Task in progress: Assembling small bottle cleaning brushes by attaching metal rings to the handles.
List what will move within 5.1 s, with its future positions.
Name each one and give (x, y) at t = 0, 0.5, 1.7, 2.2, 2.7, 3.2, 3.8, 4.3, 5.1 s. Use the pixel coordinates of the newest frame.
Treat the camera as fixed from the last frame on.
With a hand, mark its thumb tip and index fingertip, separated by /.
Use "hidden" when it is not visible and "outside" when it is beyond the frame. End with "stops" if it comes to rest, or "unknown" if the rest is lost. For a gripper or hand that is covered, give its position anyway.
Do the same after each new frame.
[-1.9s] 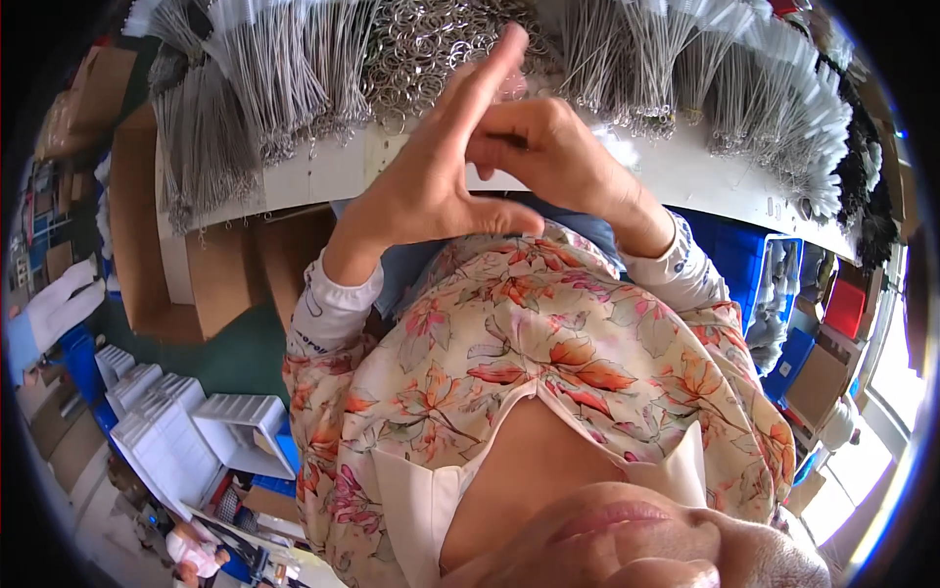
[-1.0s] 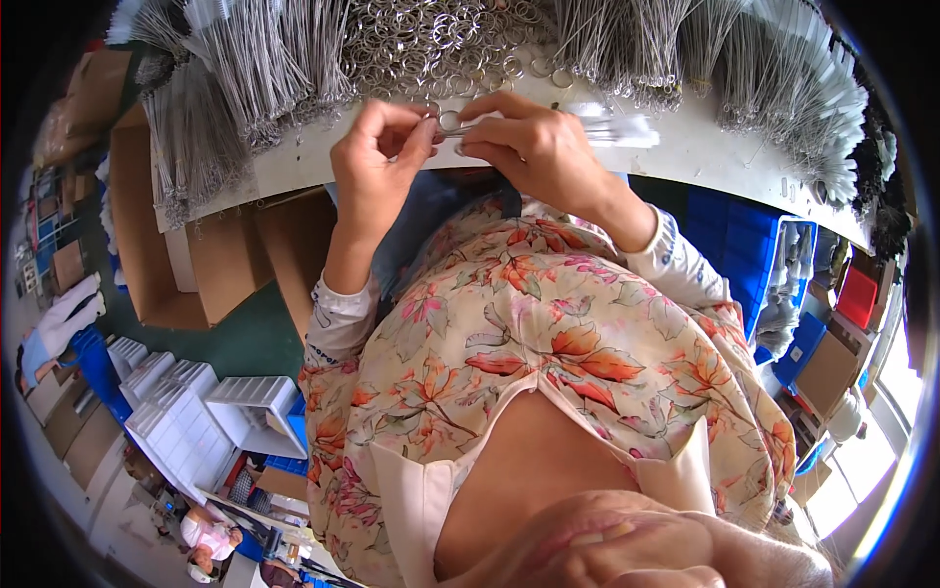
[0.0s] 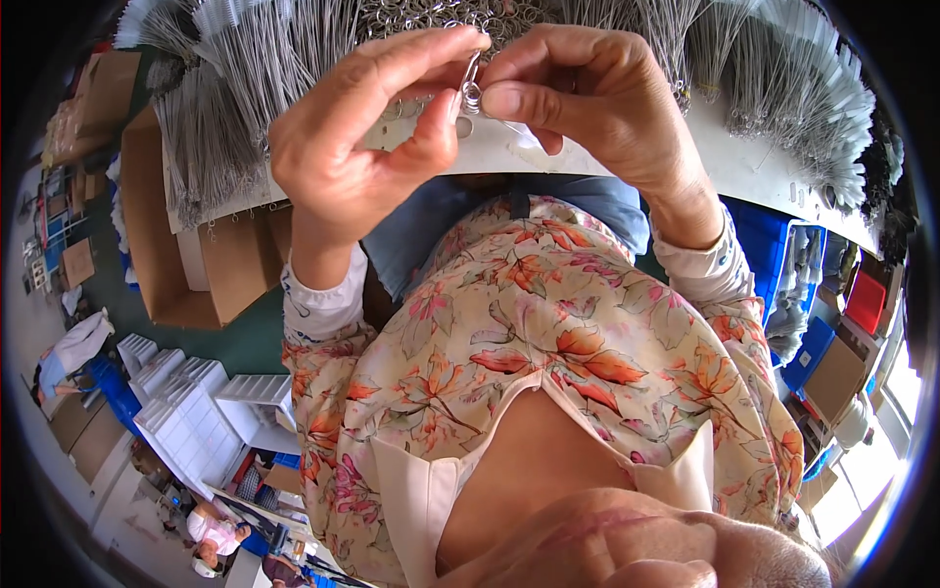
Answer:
bunch of white wire brushes: (507, 126) (525, 120) (291, 306) (337, 221) hidden hidden hidden hidden hidden
metal ring: (472, 73) (484, 53) hidden hidden hidden hidden hidden hidden hidden
left hand: (441, 81)/(446, 23) (453, 46)/(473, 26) (336, 228)/(340, 231) (349, 215)/(349, 213) unknown
right hand: (494, 87)/(488, 82) (537, 81)/(518, 71) (466, 152)/(456, 142) (479, 152)/(472, 146) outside unknown

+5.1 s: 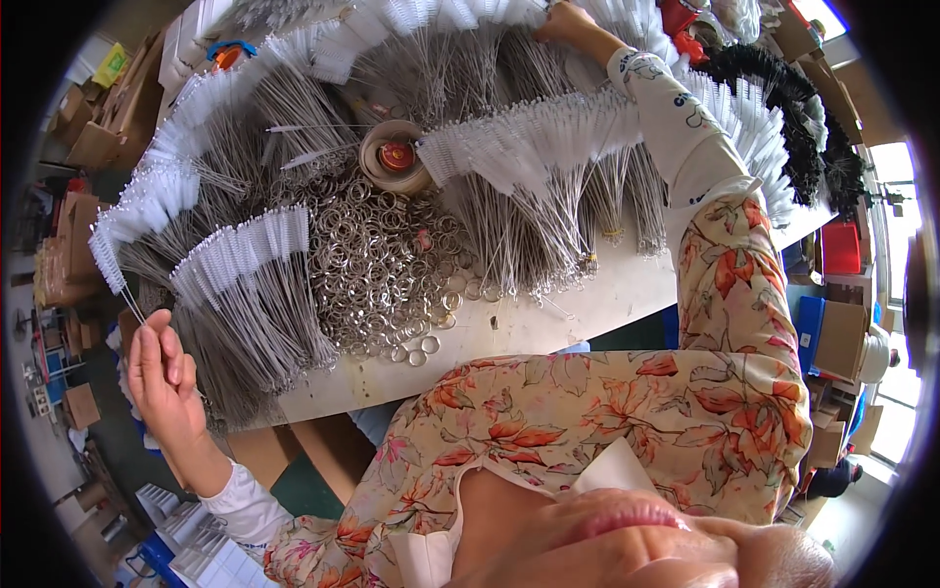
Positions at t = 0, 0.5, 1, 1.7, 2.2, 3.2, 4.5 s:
bunch of white wire brushes: (117, 279) (239, 266) (350, 191) (473, 374) (577, 310) (537, 348) (466, 371)
metal ring: hidden hidden hidden hidden hidden (426, 325) (413, 359)
left hand: (142, 334)/(161, 310) (215, 286)/(242, 270) (381, 265)/(385, 261) (461, 342)/(464, 341) (468, 381)/(466, 372) (408, 367)/(410, 348) (405, 399)/(385, 374)
right hand: (536, 33)/(550, 21) outside (342, 260)/(297, 271) (452, 282)/(432, 294) (491, 356)/(494, 353) (444, 392)/(438, 384) (442, 400)/(437, 394)

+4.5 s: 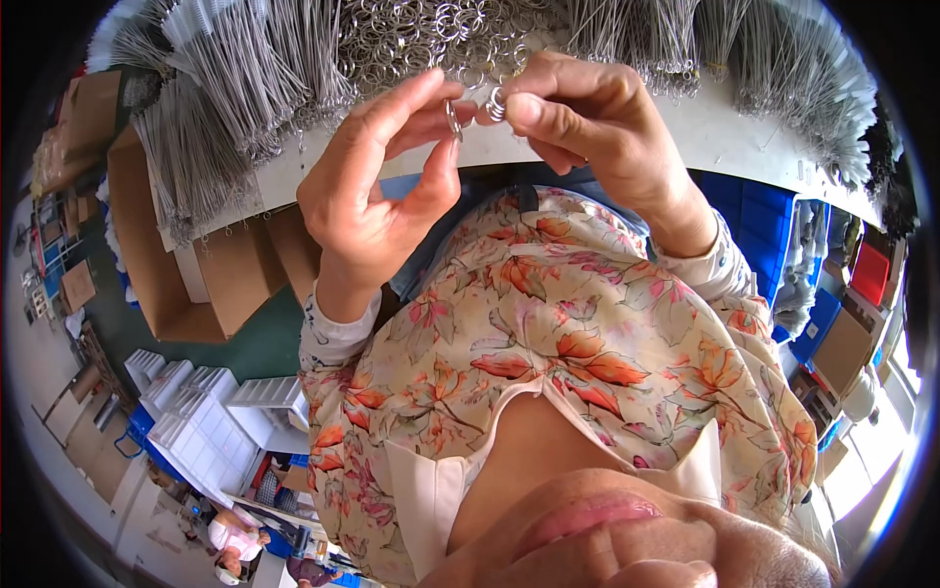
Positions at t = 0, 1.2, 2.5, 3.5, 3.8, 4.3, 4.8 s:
bunch of white wire brushes: (536, 129) (571, 100) stops
metal ring: (452, 121) (441, 136) (441, 136) (441, 136) (441, 136) (441, 136) hidden
bunch of white wire brushes: hidden hidden (168, 132) (152, 47) (163, 55) (180, 75) outside
left hand: (439, 134)/(423, 65) (315, 3)/(297, 15) (187, 152)/(184, 164) (186, 82)/(206, 63) (198, 92)/(221, 75) (219, 114)/(242, 96) (593, 31)/(608, 2)
right hand: (512, 116)/(499, 121) (553, 28)/(547, 18) outside unknown

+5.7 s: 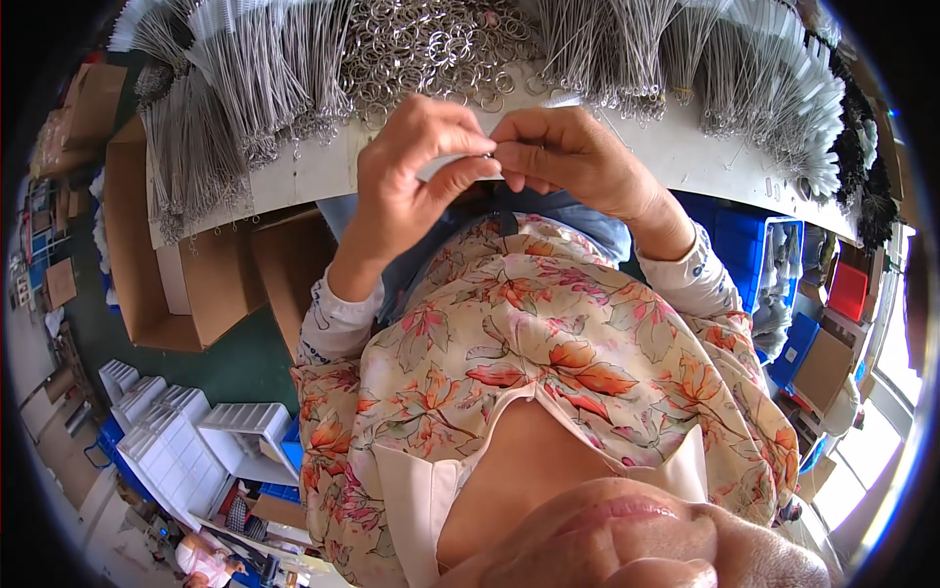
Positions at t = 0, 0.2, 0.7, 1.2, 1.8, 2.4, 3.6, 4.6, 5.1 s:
bunch of white wire brushes: (558, 103) (558, 103) (556, 124) (456, 153) (470, 124) (435, 115) (518, 83) outside outside
metal ring: hidden hidden (404, 134) (423, 145) (441, 112) (438, 49) hidden (407, 95) (394, 101)
bunch of white wire brushes: (496, 154) (693, 148) (590, 143) (478, 161) (469, 116) (450, 103) hidden hidden hidden
left hand: (498, 168)/(485, 151) (464, 163)/(444, 150) (403, 140)/(408, 123) (411, 154)/(428, 133) (420, 117)/(432, 68) (423, 42)/(426, 41) (417, 170)/(483, 214) (341, 9)/(354, 6) outside
right hand: (501, 156)/(492, 166) (588, 164)/(585, 165) (453, 153)/(448, 148) (470, 158)/(459, 153) (468, 102)/(449, 103) (483, 68)/(466, 54) (444, 307)/(426, 296) outside outside

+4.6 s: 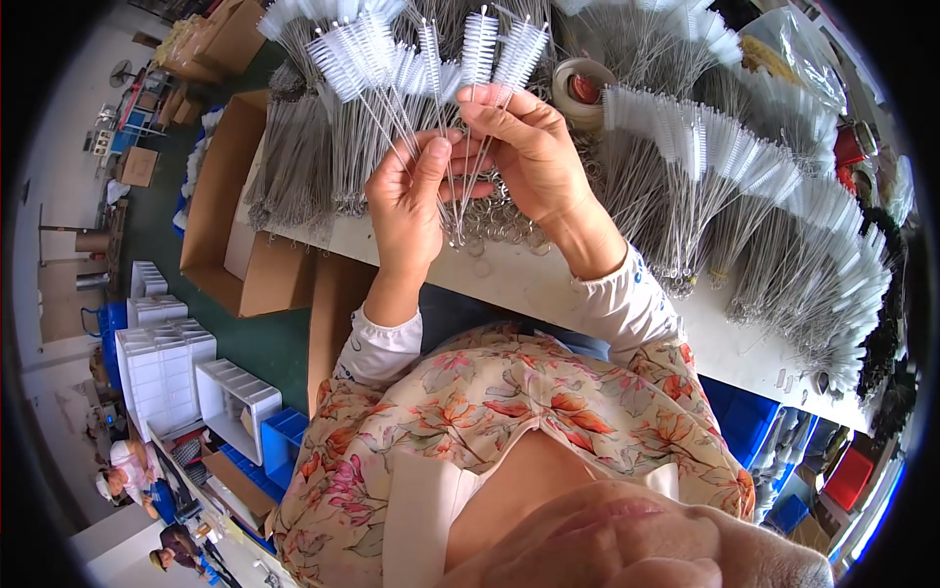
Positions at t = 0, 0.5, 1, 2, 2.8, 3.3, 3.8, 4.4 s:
bunch of white wire brushes: (426, 110) (460, 98) (475, 98) (467, 106) (370, 334) hidden hidden hidden
left hand: (437, 142)/(451, 136) (434, 129)/(467, 122) (456, 133)/(463, 127) (468, 155)/(455, 131) (375, 346)/(377, 343) (257, 261)/(253, 256) outside outside
right hand: (479, 103)/(471, 94) (497, 94)/(468, 81) (504, 88)/(483, 76) (487, 102)/(469, 90) (452, 260)/(401, 200) (719, 117)/(697, 89) (739, 71)/(728, 62) (734, 30)/(737, 40)

